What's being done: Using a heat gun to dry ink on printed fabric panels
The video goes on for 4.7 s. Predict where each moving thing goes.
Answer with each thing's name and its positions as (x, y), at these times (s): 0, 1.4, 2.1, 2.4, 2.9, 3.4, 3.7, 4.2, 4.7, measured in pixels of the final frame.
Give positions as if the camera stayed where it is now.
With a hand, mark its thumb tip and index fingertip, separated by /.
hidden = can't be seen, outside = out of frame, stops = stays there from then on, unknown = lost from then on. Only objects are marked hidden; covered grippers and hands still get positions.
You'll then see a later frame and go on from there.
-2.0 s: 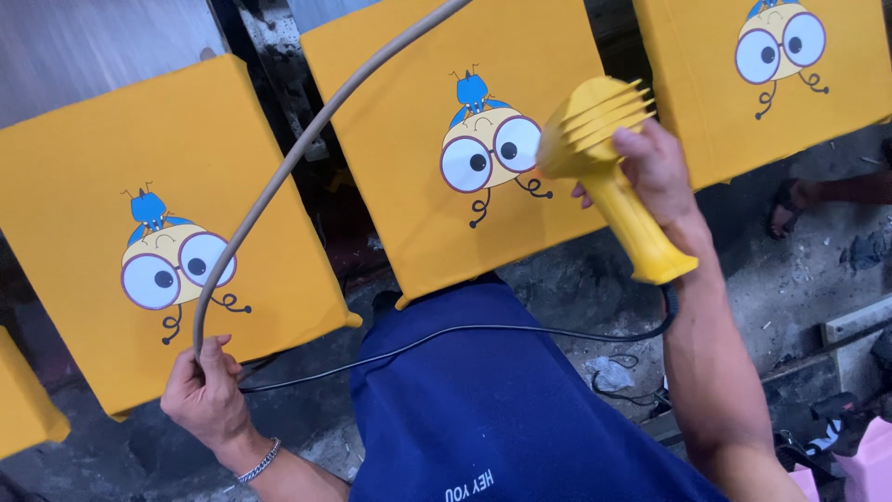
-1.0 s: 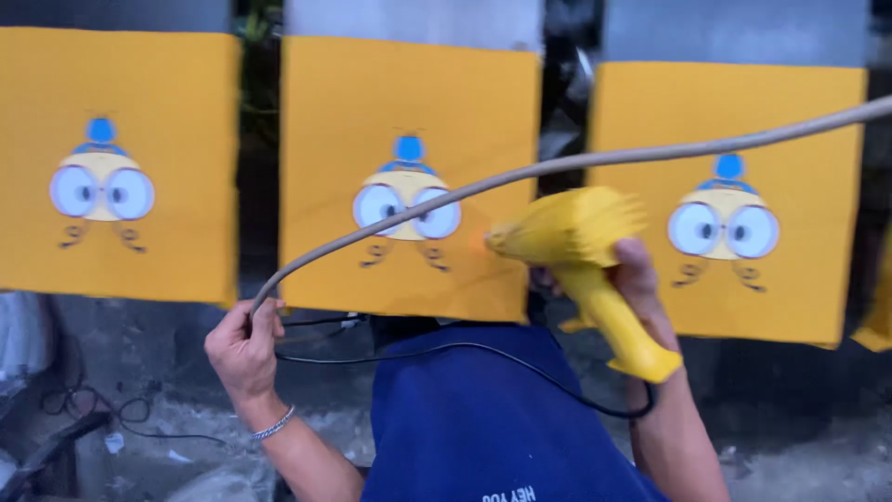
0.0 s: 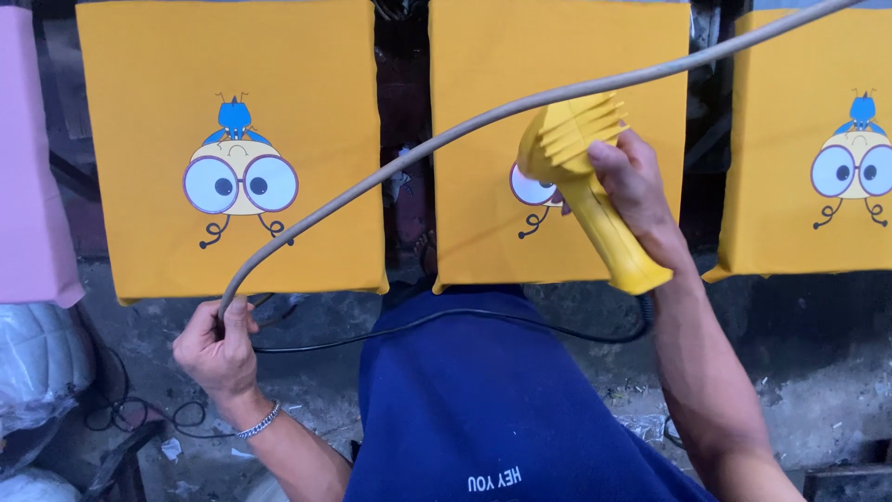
yellow heat gun: (583, 181) (597, 226) (620, 171) (615, 228) (598, 213) (628, 174) (633, 174) (675, 168) (685, 210)
thick beige power cable: (495, 114) (451, 135) (414, 141) (424, 138) (450, 137) (424, 134) (442, 129) (444, 133) (433, 127)
left hand: (239, 290)/(251, 313) (254, 273)/(258, 302) (259, 271)/(262, 298) (252, 274)/(257, 302) (254, 273)/(261, 299) (264, 269)/(269, 292) (268, 274)/(273, 297) (274, 269)/(282, 293) (282, 261)/(285, 285)
right hand: (582, 150)/(572, 136) (600, 197)/(585, 188) (645, 137)/(623, 139) (618, 196)/(604, 186) (604, 179)/(585, 177) (649, 146)/(633, 137) (656, 138)/(636, 134) (694, 129)/(677, 134) (708, 172)/(670, 167)

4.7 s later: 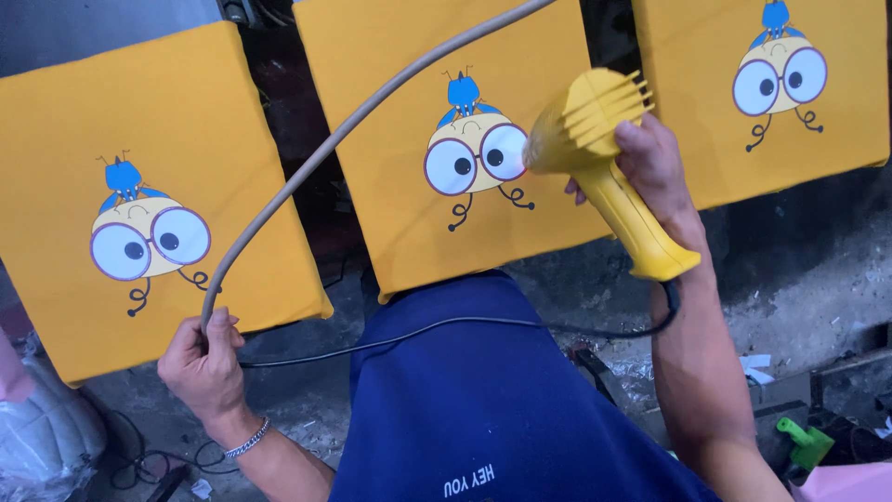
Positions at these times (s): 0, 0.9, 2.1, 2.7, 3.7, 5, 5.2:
yellow heat gun: (602, 165) (560, 185) (198, 275) (138, 245) (147, 232) (150, 293) (198, 303)
thick beige power cable: (343, 131) (334, 148) (103, 164) (120, 172) (108, 187) (64, 207) (75, 200)
left hand: (219, 306)/(231, 329) (210, 319)/(224, 340) outside outside outside stops
right hand: (611, 123)/(582, 122) (564, 157)/(548, 148) (154, 256)/(172, 223) (91, 225)/(122, 198) (99, 203)/(152, 187) (113, 272)/(151, 250) (155, 276)/(196, 252)

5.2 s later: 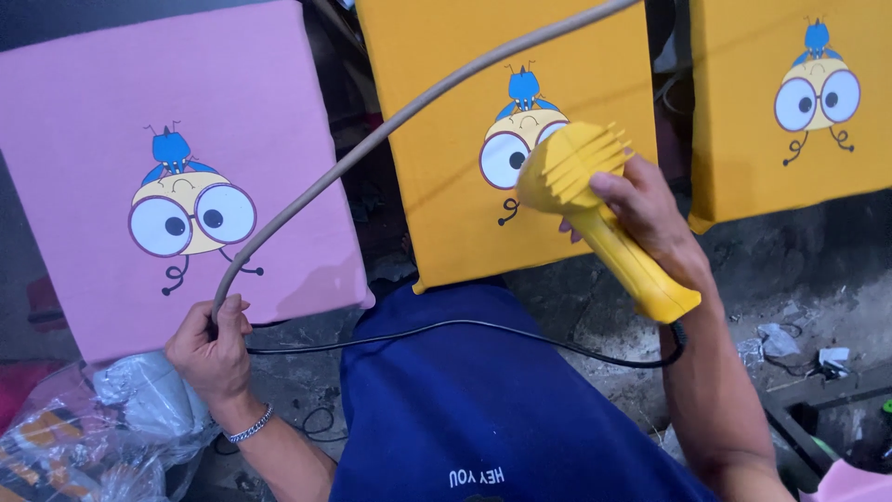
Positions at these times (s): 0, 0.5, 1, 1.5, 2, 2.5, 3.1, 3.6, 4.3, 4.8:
yellow heat gun: (595, 212) (562, 183) (617, 155) (606, 139) (647, 127) (655, 149) (622, 191) (640, 122) (290, 236) (187, 239)
thick beige power cable: (390, 125) (405, 125) (401, 123) (400, 125) (402, 128) (390, 128) (377, 134) (450, 142) (282, 196) (116, 178)
left hand: (231, 295)/(243, 313) (240, 290)/(253, 312) (245, 295)/(253, 314) (247, 302)/(256, 331) (250, 303)/(253, 337) (252, 297)/(260, 324) (250, 300)/(258, 330) (238, 334)/(253, 349) outside/(38, 453) outside
right hand: (584, 179)/(570, 169) (567, 153)/(552, 137) (619, 118)/(597, 121) (619, 96)/(600, 99) (653, 87)/(632, 90) (669, 110)/(641, 118) (620, 157)/(600, 152) (681, 69)/(629, 65) (267, 203)/(275, 211) (146, 210)/(173, 196)

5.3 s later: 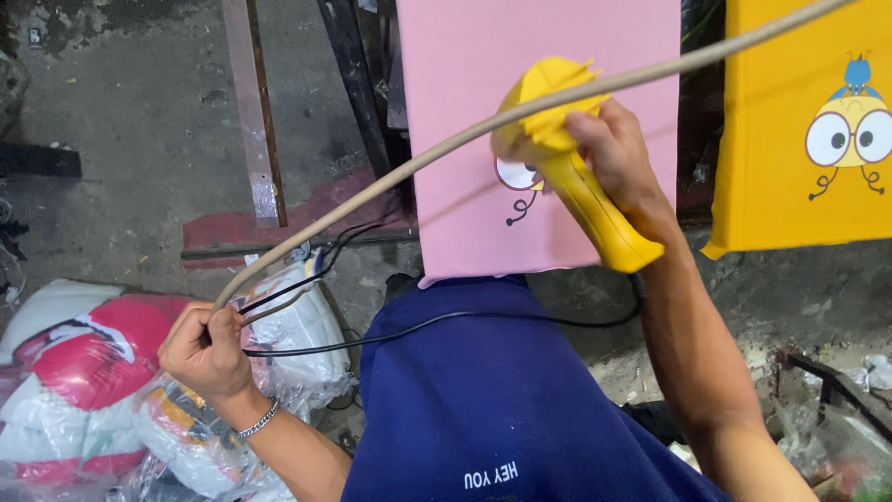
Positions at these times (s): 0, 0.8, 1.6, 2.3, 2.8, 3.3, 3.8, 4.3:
yellow heat gun: (569, 156) (610, 150) (619, 190) (588, 211) (629, 199) (613, 202) (627, 180) (647, 153)
thick beige power cable: (495, 121) (424, 117) (441, 123) (426, 134) (424, 137) (439, 127) (449, 126) (472, 126)
left hand: (220, 304)/(240, 320) (219, 282)/(230, 308) (224, 279)/(242, 308) (231, 283)/(244, 310) (237, 279)/(255, 305) (240, 287)/(255, 313) (250, 296)/(267, 327) (287, 294)/(284, 330)
right hand: (564, 114)/(544, 112) (616, 106)/(596, 107) (632, 143)/(607, 153) (582, 182)/(573, 172) (629, 172)/(616, 156) (602, 177)/(586, 159) (634, 143)/(618, 146) (649, 120)/(627, 117)

